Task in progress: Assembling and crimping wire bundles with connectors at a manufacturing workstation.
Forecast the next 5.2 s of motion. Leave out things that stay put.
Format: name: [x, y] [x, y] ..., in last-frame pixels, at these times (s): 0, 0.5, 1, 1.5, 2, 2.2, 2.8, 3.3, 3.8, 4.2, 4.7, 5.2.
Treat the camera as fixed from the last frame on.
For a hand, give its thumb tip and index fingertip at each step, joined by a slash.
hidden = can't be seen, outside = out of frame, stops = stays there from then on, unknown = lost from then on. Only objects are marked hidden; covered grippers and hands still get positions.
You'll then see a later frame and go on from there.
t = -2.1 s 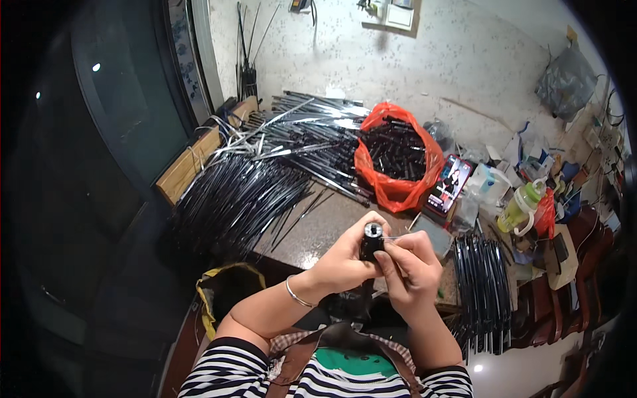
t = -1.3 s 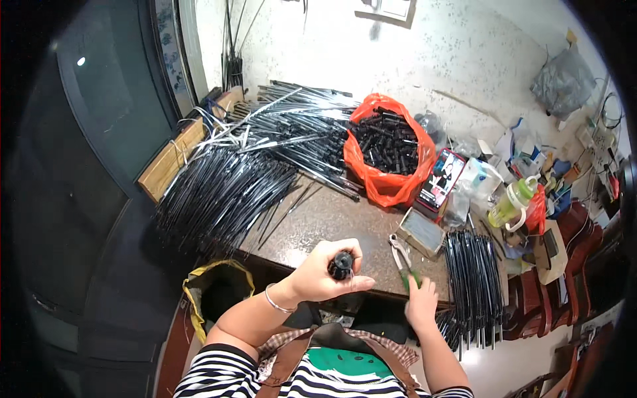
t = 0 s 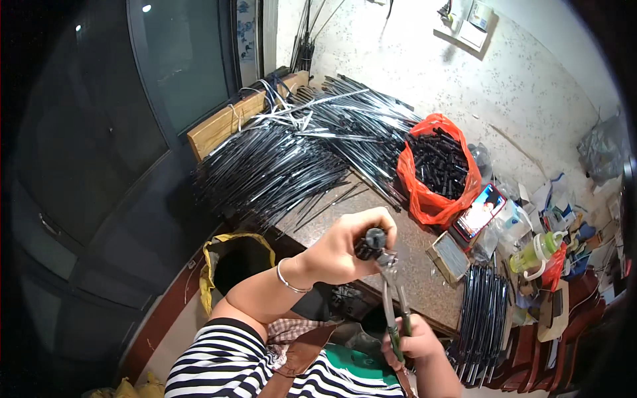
black folding umbrella frame: [369, 246] [378, 242] [376, 237] [378, 244] [385, 247] [365, 241] [392, 243] [423, 262] [455, 274] [445, 281] [423, 251] [420, 239]
green-handled pincers: [394, 303] [397, 294] [395, 292] [398, 285] [413, 283] [435, 271] [444, 290] stops
left hand: [395, 275]/[391, 256] [392, 268]/[405, 247] [416, 277]/[396, 251] [421, 273]/[411, 244] [421, 277]/[417, 239] [400, 270]/[405, 245] [346, 219]/[350, 218] [426, 277]/[439, 255] [437, 224]/[444, 216] [418, 163]/[414, 159] [437, 164]/[454, 157] [467, 186]/[477, 187]
right hand: [395, 356]/[388, 344] [396, 347]/[394, 323] [403, 330]/[386, 307] [390, 320]/[389, 315] [408, 322]/[405, 317] [429, 305]/[434, 306] [432, 287]/[432, 275] [415, 286]/[419, 273] [458, 283]/[464, 272] [445, 296]/[451, 285] [428, 266]/[432, 262] [415, 252]/[422, 248]

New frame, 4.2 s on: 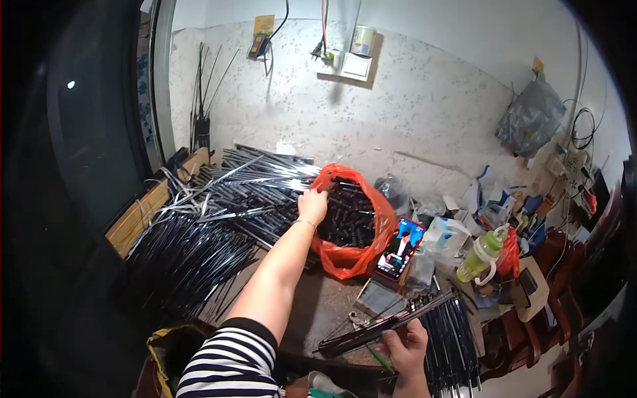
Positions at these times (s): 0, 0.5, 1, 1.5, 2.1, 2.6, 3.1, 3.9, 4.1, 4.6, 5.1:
black folding umbrella frame: [386, 325] [352, 305] [336, 302] [360, 296] [331, 298] [337, 295] [334, 298] [332, 303] [324, 306] [317, 301] [321, 300]
black plastic runner sleeve: hidden [341, 194] hidden hidden [357, 249] [351, 254] [337, 272] [334, 289] [325, 295] [318, 288] [323, 287]
left hand: [336, 213]/[331, 210] [342, 218]/[359, 205] [364, 242]/[376, 239] [352, 286]/[341, 223] [344, 291]/[332, 269] [344, 300]/[336, 268] [346, 304]/[332, 269] [336, 315]/[316, 281] [328, 319]/[310, 298] [324, 312]/[312, 304] [328, 313]/[313, 306]
right hand: [391, 339]/[394, 327] [362, 318]/[366, 313] [342, 311]/[348, 304] [363, 299]/[374, 289] [342, 310]/[352, 299] [347, 311]/[353, 299] [352, 307]/[360, 295] [349, 315]/[351, 303] [341, 321]/[343, 311] [336, 318]/[337, 305] [339, 314]/[340, 303]

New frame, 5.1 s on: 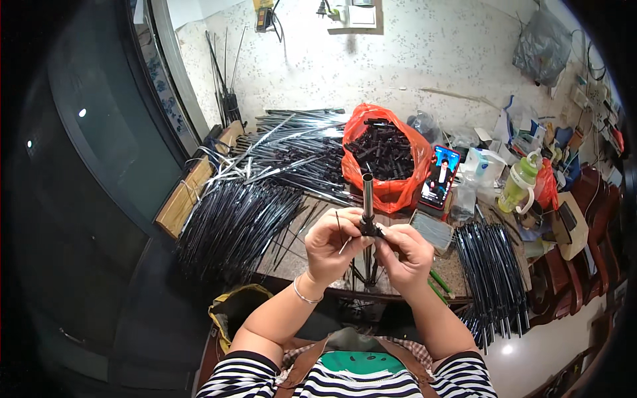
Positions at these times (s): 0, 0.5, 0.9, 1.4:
black folding umbrella frame: [368, 239] [378, 234] stops
black plastic runner sleeve: [368, 226] [379, 220] stops
left hand: [376, 250]/[361, 245] [381, 243]/[382, 206] [390, 248]/[392, 219] [384, 243]/[383, 222]
right hand: [387, 251]/[386, 239] [393, 248]/[395, 235] [399, 250]/[400, 235] [396, 244]/[396, 230]

